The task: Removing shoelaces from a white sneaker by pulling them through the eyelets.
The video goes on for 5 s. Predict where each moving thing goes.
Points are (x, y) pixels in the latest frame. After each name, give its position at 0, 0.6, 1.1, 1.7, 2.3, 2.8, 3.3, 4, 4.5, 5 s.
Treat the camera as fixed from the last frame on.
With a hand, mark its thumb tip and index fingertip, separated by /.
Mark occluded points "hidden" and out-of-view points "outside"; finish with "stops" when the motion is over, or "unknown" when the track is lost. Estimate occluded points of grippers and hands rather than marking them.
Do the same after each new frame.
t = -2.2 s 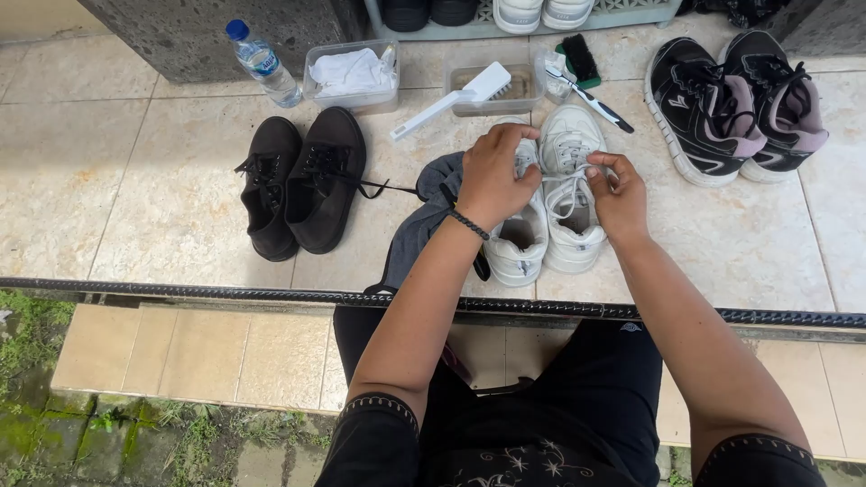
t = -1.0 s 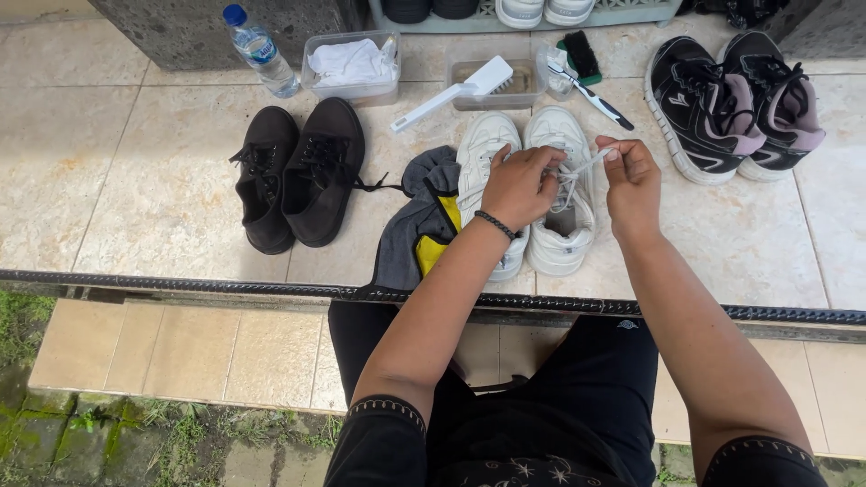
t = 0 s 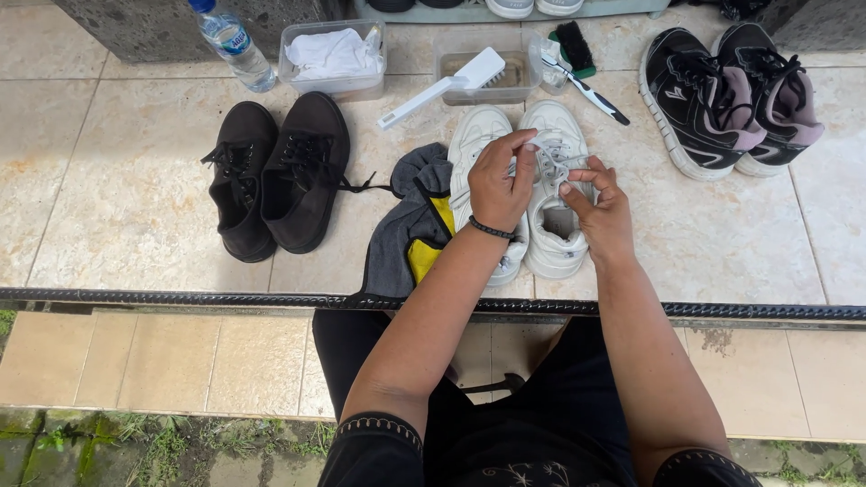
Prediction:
white sneaker: (556, 189) (560, 189) (559, 189) (558, 189) (570, 187) (588, 184) (566, 193) stops
white shoelace: (553, 160) (568, 172) (571, 174) (565, 170) (568, 159) (576, 157) (567, 168) (558, 176) (561, 175) (549, 170)
left hand: (526, 143)/(536, 130) (552, 187)/(554, 161) (504, 145)/(509, 134) (545, 203)/(542, 156) (527, 187)/(521, 177) (498, 199)/(507, 190) (553, 188)/(549, 170) (542, 184)/(544, 173) (544, 180)/(547, 174) (517, 151)/(521, 146)
right hand: (564, 186)/(569, 175) (574, 178)/(581, 160) (675, 167)/(659, 173) (561, 213)/(593, 164) (592, 213)/(603, 187) (610, 209)/(622, 188) (576, 211)/(604, 178) (553, 203)/(566, 176) (554, 203)/(567, 191) (556, 200)/(578, 195)

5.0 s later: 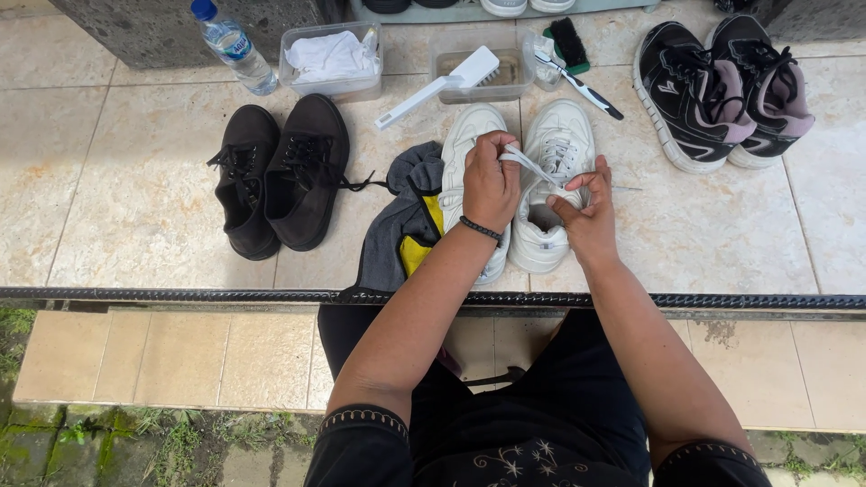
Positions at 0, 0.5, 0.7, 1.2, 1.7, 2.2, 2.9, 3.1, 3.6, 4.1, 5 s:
white sneaker: (552, 185) (551, 185) (550, 186) (552, 188) (555, 185) (555, 185) (559, 186) (564, 193) (566, 191) stops
white shoelace: (539, 166) (531, 175) (530, 179) (536, 172) (562, 179) (555, 174) (554, 172) (559, 177) (558, 173) (554, 176) (572, 167)
left hand: (507, 148)/(511, 143) (492, 149)/(500, 145) (486, 147)/(487, 141) (474, 149)/(477, 131) (486, 154)/(492, 130) (541, 181)/(532, 162) (538, 183)/(531, 166) (548, 189)/(543, 166) (518, 170)/(548, 149) (463, 127)/(483, 122) (580, 172)/(574, 152)
right hand: (548, 195)/(569, 190) (550, 197)/(566, 198) (548, 198)/(573, 201) (563, 190)/(580, 205) (697, 180)/(697, 188) (570, 200)/(610, 159) (586, 213)/(597, 192) (597, 210)/(608, 193) (599, 204)/(612, 194) (601, 201)/(611, 193) (592, 202)/(606, 193)

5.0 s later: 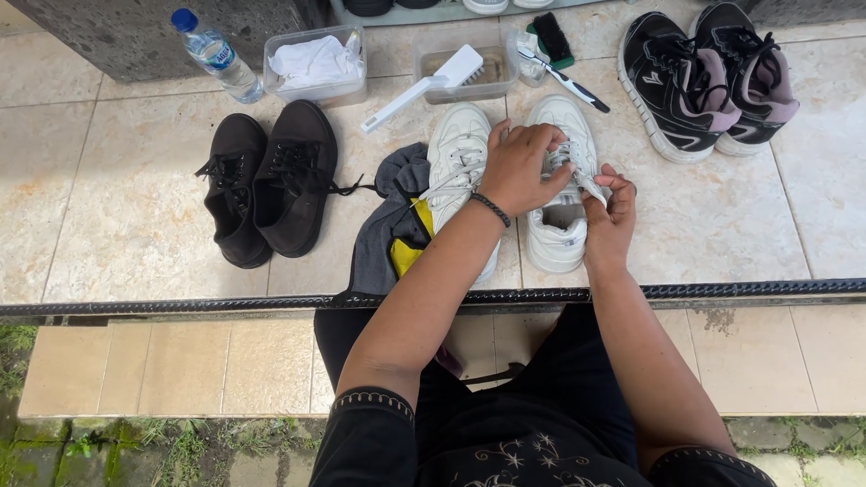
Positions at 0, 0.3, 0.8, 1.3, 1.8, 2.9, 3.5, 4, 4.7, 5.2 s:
left hand: (567, 165)/(561, 145) (564, 160)/(564, 162) (553, 184)/(552, 164) (552, 177)/(547, 161) (550, 172)/(548, 159) (548, 167)/(546, 160) (546, 165)/(545, 159) (544, 164)/(543, 159) (547, 166)/(545, 162) (532, 146)/(535, 142)
right hand: (582, 194)/(595, 184) (581, 194)/(595, 185) (579, 194)/(593, 179) (559, 174)/(563, 160) (581, 168)/(602, 143) (608, 158)/(615, 162) (551, 171)/(558, 159) (620, 148)/(629, 152) (570, 159)/(577, 158) (556, 168)/(562, 164)

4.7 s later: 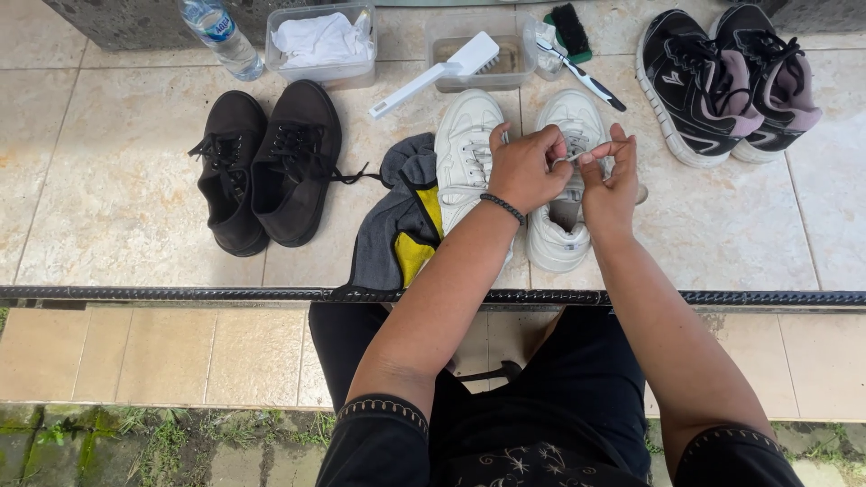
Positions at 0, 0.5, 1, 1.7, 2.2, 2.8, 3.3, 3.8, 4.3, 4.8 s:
white shoelace: (575, 154) (566, 151) (570, 156) (580, 158) (571, 160) (582, 162) (588, 161) (584, 156) (584, 164) (591, 166)
left hand: (563, 165)/(561, 160) (549, 143)/(553, 139) (526, 148)/(529, 146) (560, 174)/(572, 151) (558, 172)/(563, 149) (552, 165)/(570, 153) (556, 171)/(575, 167) (564, 149)/(556, 157) (578, 173)/(587, 153) (588, 162)/(585, 161)
right hand: (587, 158)/(595, 158) (571, 168)/(578, 163) (604, 153)/(595, 159) (598, 145)/(615, 142) (568, 172)/(571, 166) (579, 187)/(604, 153) (594, 174)/(608, 170) (582, 180)/(609, 169) (583, 177)/(610, 167) (600, 167)/(618, 166)

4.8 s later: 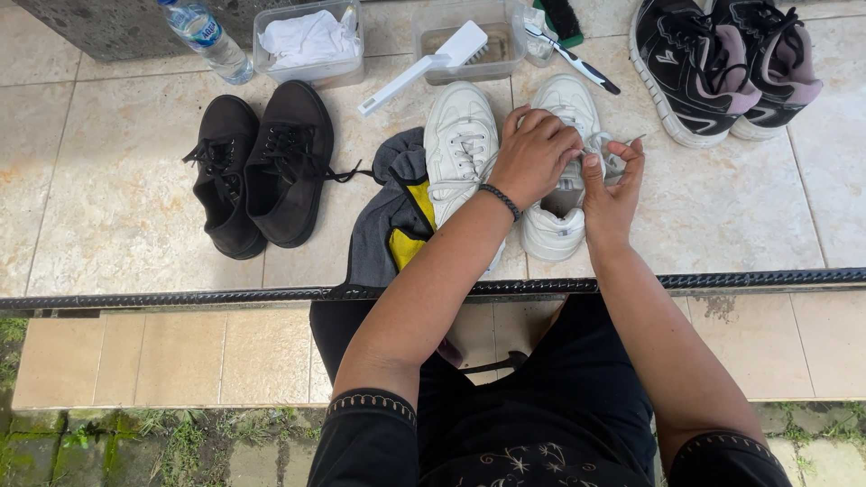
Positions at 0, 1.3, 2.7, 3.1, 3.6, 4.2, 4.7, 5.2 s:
left hand: (579, 147)/(576, 147) (557, 169)/(571, 132) (559, 159)/(554, 151) (556, 162)/(555, 148) (560, 163)/(563, 159) (573, 153)/(567, 153) (571, 169)/(575, 145) (578, 163)/(575, 154)
right hand: (591, 152)/(610, 150) (594, 152)/(604, 149) (601, 156)/(605, 152) (591, 159)/(609, 160) (585, 178)/(594, 175) (597, 155)/(606, 163) (589, 161)/(607, 159) (592, 161)/(607, 159)

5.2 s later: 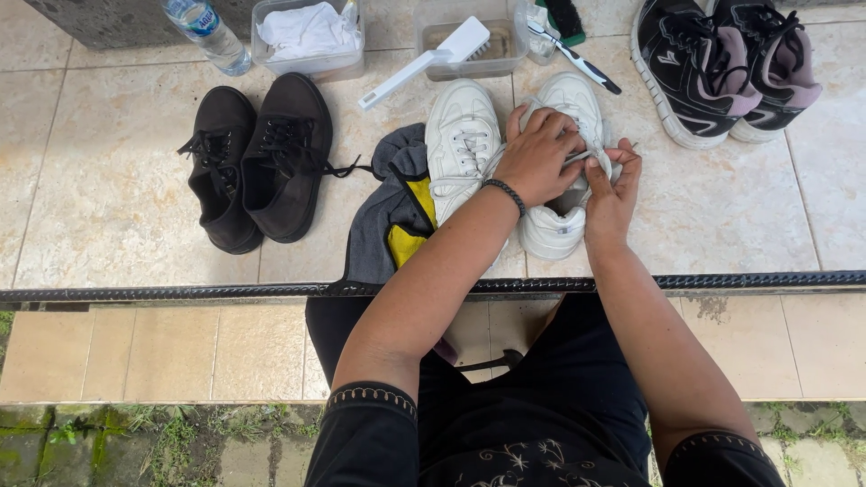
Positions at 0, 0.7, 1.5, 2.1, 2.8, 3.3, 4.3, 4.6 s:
white shoelace: (586, 152) (575, 138) (588, 146) (566, 127) (582, 143) (572, 138) (574, 134) (566, 151)
left hand: (579, 162)/(576, 153) (547, 122)/(547, 123) (578, 147)/(578, 145) (523, 107)/(522, 105) (576, 141)/(572, 144) (578, 144)/(580, 118) (571, 135)/(571, 159) (555, 139)/(543, 149)

